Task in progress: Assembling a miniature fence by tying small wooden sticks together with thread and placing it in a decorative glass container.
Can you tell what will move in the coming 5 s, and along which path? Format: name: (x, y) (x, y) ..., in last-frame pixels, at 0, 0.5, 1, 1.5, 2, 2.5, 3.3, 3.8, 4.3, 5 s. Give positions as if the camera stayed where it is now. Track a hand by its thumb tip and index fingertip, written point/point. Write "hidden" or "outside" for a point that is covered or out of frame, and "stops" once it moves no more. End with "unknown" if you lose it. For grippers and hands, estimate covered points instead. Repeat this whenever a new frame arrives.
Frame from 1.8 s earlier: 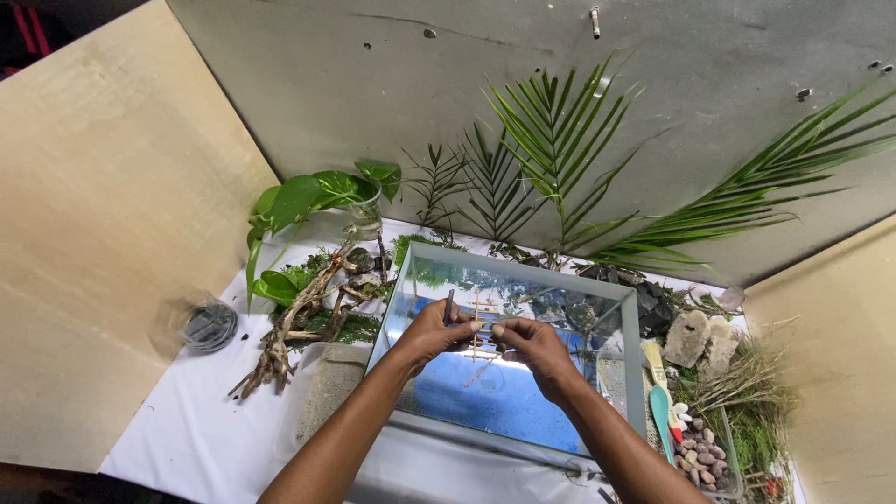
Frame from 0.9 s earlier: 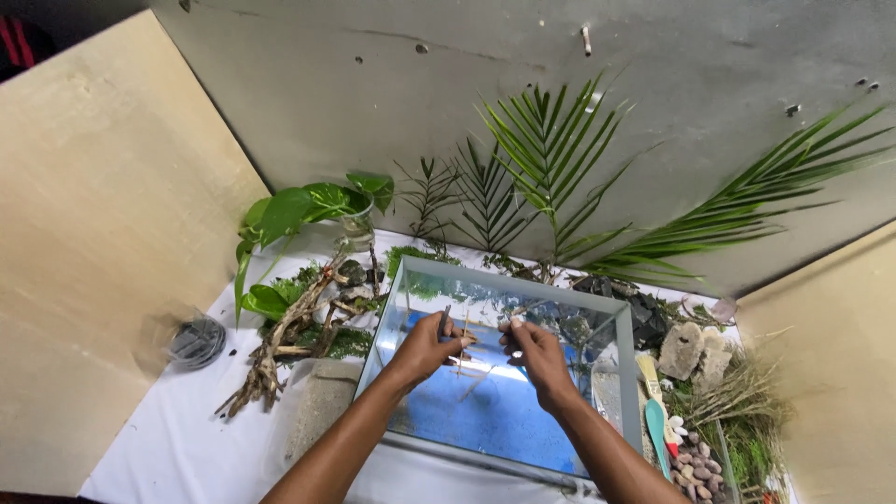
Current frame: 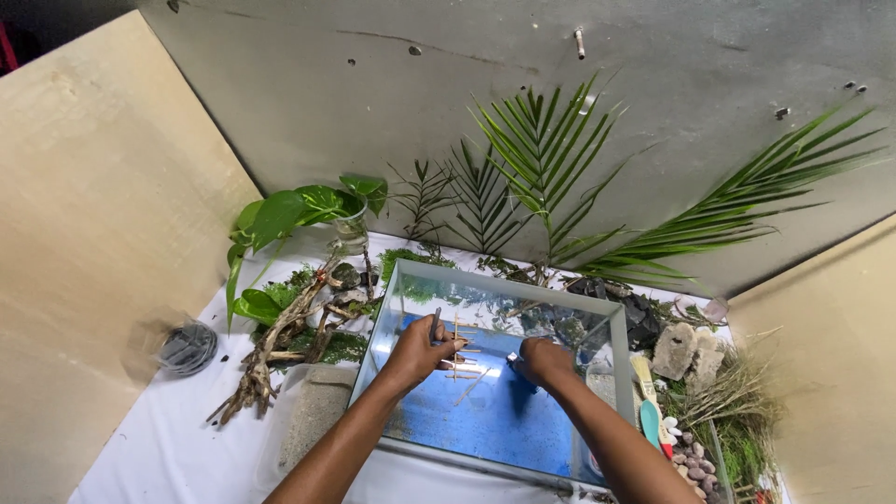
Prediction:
dark glue stick: (435, 325) (432, 324) (441, 341) (446, 337) (443, 331) (440, 329) (441, 331) (445, 334) (453, 333) (458, 334)
blue lighter: (517, 364) (525, 380) (508, 363) (491, 332) (501, 347) (499, 344) (499, 342) (505, 336) (488, 339) (485, 344)
right hand: (517, 364)/(523, 360) (498, 344)/(500, 351) (521, 362)/(520, 364) (491, 327)/(486, 336) (476, 334)/(487, 349) (478, 334)/(487, 344) (474, 335)/(481, 342) (485, 315)/(487, 335) (482, 320)/(482, 348) (487, 328)/(480, 357)

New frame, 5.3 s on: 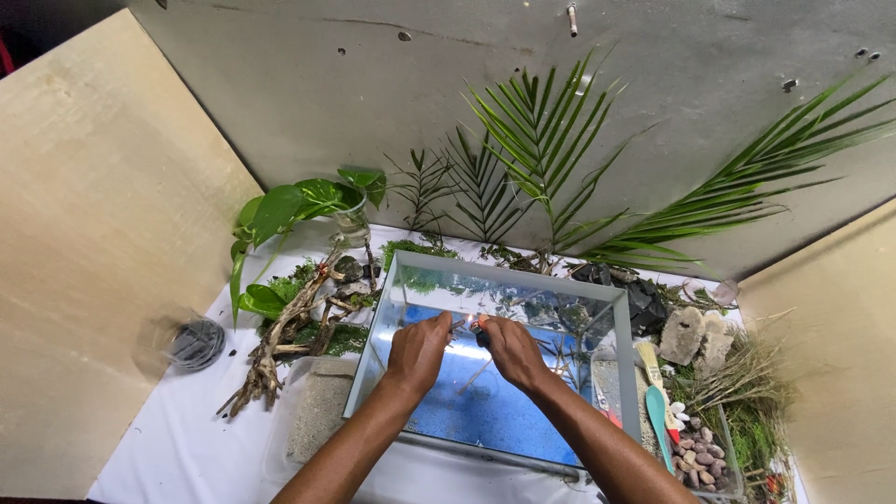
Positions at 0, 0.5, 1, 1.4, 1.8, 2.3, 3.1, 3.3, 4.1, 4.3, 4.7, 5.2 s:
miniature twig fence: hidden hidden hidden hidden hidden (447, 349) (468, 348) (462, 345) (460, 334) (463, 337) stops
dark glue stick: (458, 323) (459, 325) (459, 325) (457, 325) (457, 325) (454, 325) (442, 317) (441, 317) (514, 295) (499, 303) (484, 313) (475, 312)
blue lighter: (482, 335) (481, 336) (480, 336) (480, 337) (480, 337) (483, 333) (514, 342) stops
left hand: (447, 337)/(444, 335) (447, 339)/(445, 336) (448, 339)/(445, 336) (447, 338)/(445, 336) (448, 339)/(445, 338) (449, 340)/(445, 339) (471, 337)/(449, 332) (467, 334)/(448, 331) (459, 322)/(452, 305) (465, 329)/(461, 310) stops
right hand: (484, 319)/(478, 347) (483, 315)/(474, 345) (480, 318)/(472, 346) (483, 319)/(472, 345) (483, 319)/(474, 346) (484, 313)/(476, 341) (497, 304)/(499, 314) (468, 311)/(476, 294) (514, 295)/(516, 291) (502, 312)/(501, 300) (490, 319)/(483, 309) (482, 317)/(477, 313)

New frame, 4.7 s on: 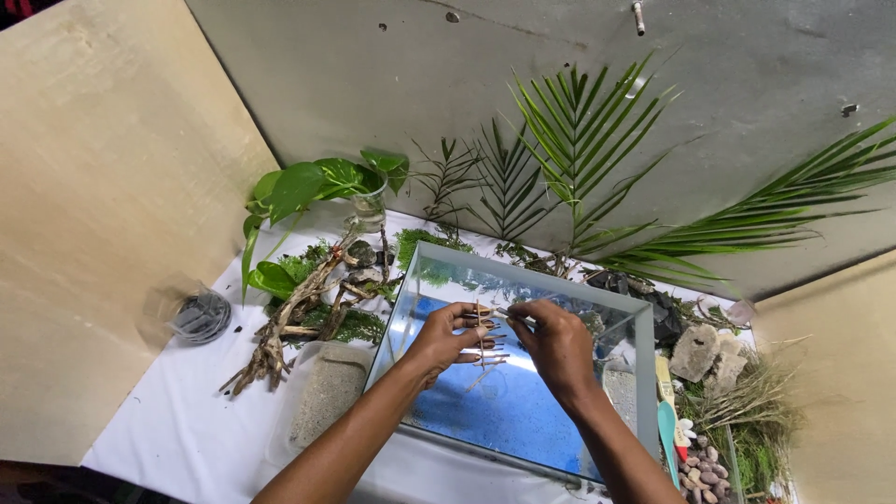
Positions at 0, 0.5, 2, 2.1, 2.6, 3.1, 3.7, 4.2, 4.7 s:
miniature twig fence: (483, 337) (484, 339) (483, 332) (483, 334) (482, 332) (482, 334) (474, 323) stops
dark glue stick: (510, 315) (501, 313) (504, 361) (502, 360) (499, 360) (503, 358) hidden hidden (516, 404)
left hand: (485, 331)/(483, 310) (486, 332)/(484, 311) (487, 326)/(484, 310) (485, 327)/(483, 312) (485, 325)/(482, 311) (486, 327)/(481, 312) (475, 313)/(470, 303) stops
right hand: (515, 322)/(509, 310) (508, 319)/(504, 314) (510, 364)/(507, 365) (509, 362)/(508, 363) (506, 366)/(503, 360) (505, 359)/(510, 357) (519, 380)/(514, 374) (516, 405)/(511, 404) (503, 367)/(497, 365)

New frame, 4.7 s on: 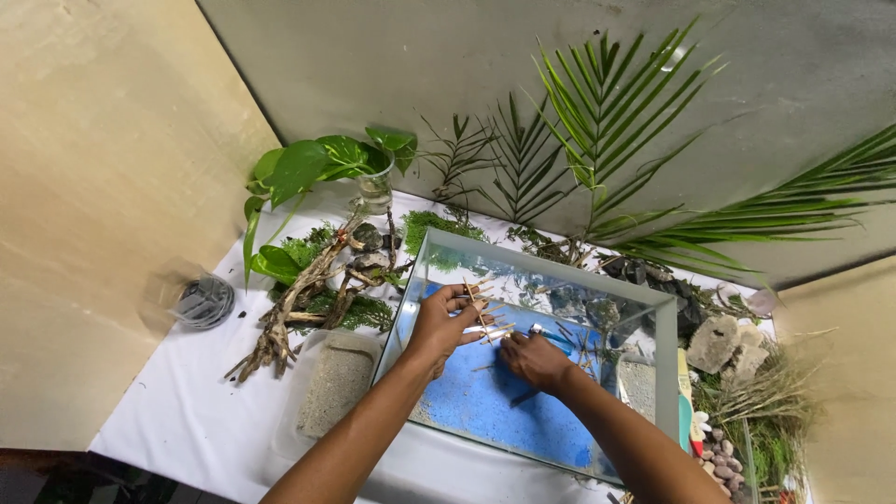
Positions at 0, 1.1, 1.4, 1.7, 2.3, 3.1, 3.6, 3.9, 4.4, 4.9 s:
thin wooden stick: (491, 365) (492, 304) (492, 305) (492, 305) (493, 306) (495, 310) (494, 309) (495, 310) (493, 318) (491, 317)
right hand: (512, 357)/(506, 354) (503, 324)/(507, 328) (504, 325)/(508, 328) (503, 323)/(507, 327) (502, 326)/(506, 328) (494, 324)/(500, 322) (499, 324)/(510, 318) (498, 323)/(506, 309) (496, 327)/(501, 315) (489, 330)/(492, 317)

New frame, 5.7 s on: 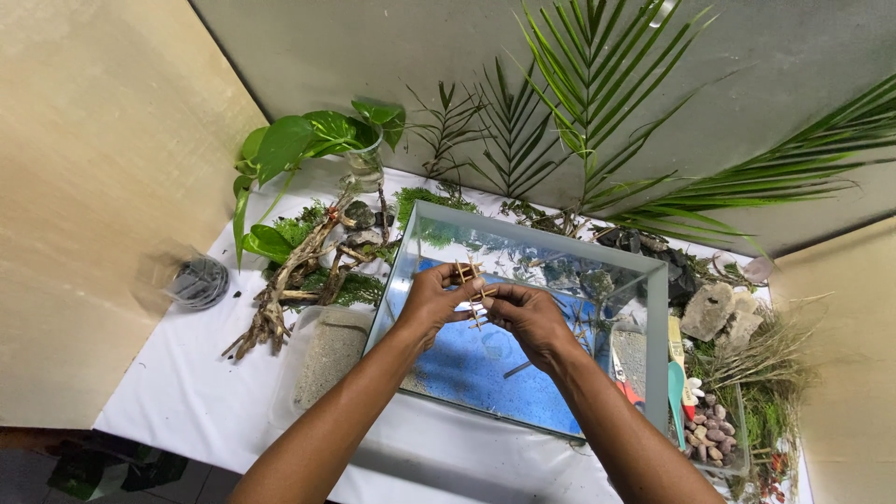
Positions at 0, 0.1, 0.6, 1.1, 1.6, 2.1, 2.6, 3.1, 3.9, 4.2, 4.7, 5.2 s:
thin wooden stick: (479, 288) (479, 289) (481, 287) (490, 297) stops
left hand: (484, 276)/(474, 273) (484, 276)/(474, 273) (483, 272)/(472, 265) (488, 297)/(480, 285) (488, 298)/(478, 286) (488, 300)/(477, 287) (488, 300)/(475, 286) (489, 302)/(479, 287) (498, 312)/(485, 288) (500, 324)/(484, 294) (498, 317)/(485, 294) (485, 291)/(478, 292)
right hand: (479, 301)/(479, 290) (477, 300)/(479, 290) (480, 299)/(481, 289) (476, 287)/(481, 283) (478, 287)/(484, 282) (478, 287)/(482, 282) (480, 286)/(482, 283) (482, 279)/(481, 285) (486, 278)/(485, 283) (484, 281)/(485, 287) (487, 280)/(486, 284) (505, 270)/(492, 276)

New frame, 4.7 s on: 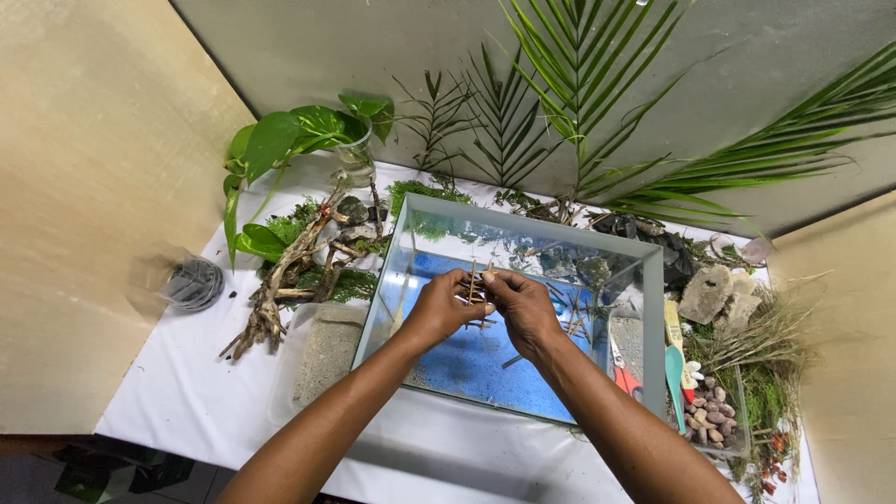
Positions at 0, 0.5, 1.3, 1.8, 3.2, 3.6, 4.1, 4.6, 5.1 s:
miniature twig fence: (477, 297) (475, 296) (469, 286) (468, 289) (470, 269) (476, 270) (471, 285) (445, 315) (445, 312)
thin wooden stick: (486, 293) (482, 291) (477, 279) (473, 282) (473, 263) (477, 264) (473, 280) (446, 310) (447, 308)
left hand: (493, 308)/(480, 286) (479, 282)/(473, 284) (473, 267)/(472, 280) (482, 277)/(474, 280) (459, 259)/(455, 257) (458, 258)/(455, 255) (412, 240)/(427, 237) (408, 242)/(432, 244) (411, 243)/(433, 245)
right hand: (481, 271)/(480, 275) (498, 261)/(486, 267) (467, 285)/(470, 284) (466, 291)/(470, 288) (467, 300)/(481, 256) (499, 267)/(500, 264) (489, 285)/(493, 281) (460, 314)/(461, 305) (468, 318)/(450, 306)

